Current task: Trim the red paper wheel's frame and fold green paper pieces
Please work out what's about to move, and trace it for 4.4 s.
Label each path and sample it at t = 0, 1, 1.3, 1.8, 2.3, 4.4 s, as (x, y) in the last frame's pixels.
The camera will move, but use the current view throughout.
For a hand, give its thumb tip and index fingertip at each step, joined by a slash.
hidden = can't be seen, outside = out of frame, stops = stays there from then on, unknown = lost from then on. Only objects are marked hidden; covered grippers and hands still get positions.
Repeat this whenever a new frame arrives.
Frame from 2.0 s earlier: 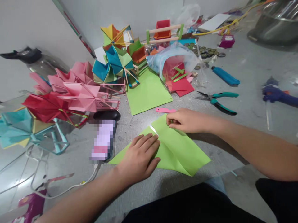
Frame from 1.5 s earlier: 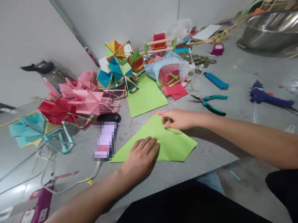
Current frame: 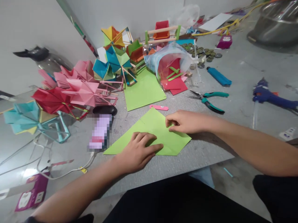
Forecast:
large folded green paper sheet: (138, 138) (137, 139) (139, 140) (139, 140) (132, 147) (132, 147)
green paper offcut strip: (169, 130) (170, 132) (169, 130) (169, 128) (187, 95) hidden
left hand: (154, 152)/(162, 147) (157, 154)/(169, 153) (164, 170)/(173, 155) (165, 171)/(175, 156) (165, 174)/(175, 155) (162, 166)/(166, 152)
right hand: (170, 130)/(170, 130) (177, 137)/(172, 131) (179, 138)/(175, 133) (183, 136)/(174, 131) (196, 101)/(180, 93) unknown

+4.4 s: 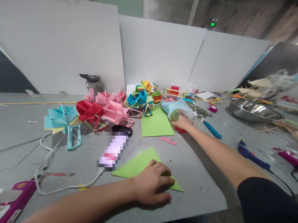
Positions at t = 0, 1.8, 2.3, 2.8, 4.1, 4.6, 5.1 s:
large folded green paper sheet: (145, 166) (145, 166) (145, 166) (145, 166) (158, 159) (154, 157) (155, 155)
left hand: (172, 201)/(175, 186) (173, 121)/(172, 114) (181, 118)/(179, 109) unknown

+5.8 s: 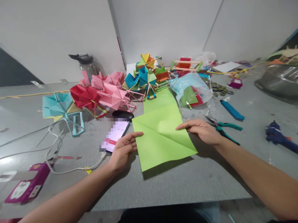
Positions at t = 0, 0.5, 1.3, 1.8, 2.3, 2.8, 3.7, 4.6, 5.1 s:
large folded green paper sheet: (162, 136) (161, 124) (160, 150) (166, 166) (174, 164) (173, 171) (174, 164) (181, 163) (182, 165)
left hand: (140, 147)/(142, 136) (140, 141)/(140, 142) (124, 133)/(139, 130) (169, 157)/(165, 148) (164, 140)/(160, 139) (164, 139)/(161, 147) (159, 136)/(158, 139) (160, 142)/(159, 134) (160, 141)/(158, 137)
right hand: (182, 131)/(176, 131) (181, 132)/(181, 131) (174, 136)/(183, 135) (170, 138)/(173, 126) (163, 142)/(163, 141) (161, 146)/(162, 146) (165, 141)/(163, 143) (167, 142)/(166, 141) (167, 145)/(166, 141)

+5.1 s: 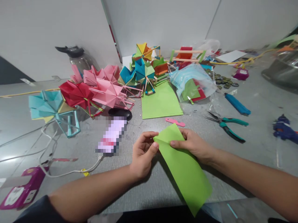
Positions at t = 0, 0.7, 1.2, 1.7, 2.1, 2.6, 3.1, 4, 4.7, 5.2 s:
large folded green paper sheet: (183, 167) (187, 172) (188, 173) (187, 173) (185, 171) (179, 169) (173, 172) (172, 176) (172, 164) (172, 159)
left hand: (159, 143)/(157, 137) (163, 148)/(162, 140) (163, 148)/(164, 142) (163, 147)/(164, 140) (161, 141)/(158, 133) (165, 139)/(164, 153) (161, 137)/(163, 148) (157, 135)/(158, 145) (168, 143)/(167, 148) (171, 145)/(169, 146)
right hand: (168, 146)/(166, 141) (169, 149)/(169, 142) (169, 149)/(169, 141) (167, 148)/(169, 140) (169, 140)/(169, 138) (167, 139)/(173, 139) (168, 138)/(172, 142) (172, 129)/(177, 140) (172, 128)/(174, 138) (169, 133)/(170, 135)

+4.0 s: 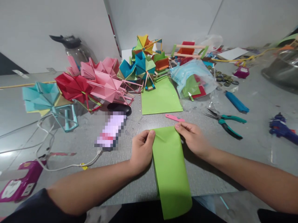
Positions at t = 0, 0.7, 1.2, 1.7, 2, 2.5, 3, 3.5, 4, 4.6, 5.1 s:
large folded green paper sheet: (171, 170) (171, 158) (172, 154) (170, 154) (170, 154) (169, 155) (166, 153) (164, 150) (161, 144) (162, 136) (161, 133)
left hand: (157, 130)/(158, 141) (167, 138)/(167, 144) (170, 141)/(169, 141) (167, 140)/(168, 137) (166, 139)/(167, 139) (164, 139)/(165, 139) (163, 136)/(164, 137) (160, 133)/(161, 134) (156, 130)/(158, 130) (159, 130)/(158, 128) (158, 130)/(158, 129)
right hand: (172, 125)/(177, 136) (172, 124)/(174, 133) (169, 128)/(169, 131) (170, 129)/(172, 132) (170, 129)/(171, 133) (179, 118)/(180, 132) (175, 123)/(179, 135) (172, 126)/(177, 139) (170, 131)/(176, 142) (171, 128)/(179, 139) (169, 130)/(176, 139)

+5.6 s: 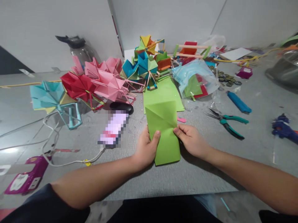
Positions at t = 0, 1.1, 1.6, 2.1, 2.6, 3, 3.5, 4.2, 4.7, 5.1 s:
large folded green paper sheet: (164, 132) (186, 147) (172, 136) (166, 154) (167, 164) (165, 164) (170, 162) (170, 161) (168, 155) (168, 153)
left hand: (160, 129)/(159, 127) (155, 131)/(161, 133) (167, 133)/(164, 136) (164, 129)/(163, 135) (164, 134)/(162, 141) (165, 133)/(163, 140) (163, 131)/(164, 141) (160, 130)/(161, 141) (166, 134)/(166, 137) (163, 132)/(164, 135)
right hand: (170, 128)/(176, 138) (173, 128)/(175, 137) (178, 122)/(175, 128) (167, 138)/(165, 138) (162, 142)/(167, 145) (163, 141)/(165, 143) (172, 126)/(176, 135) (169, 127)/(176, 138) (173, 123)/(174, 133) (170, 126)/(174, 137)

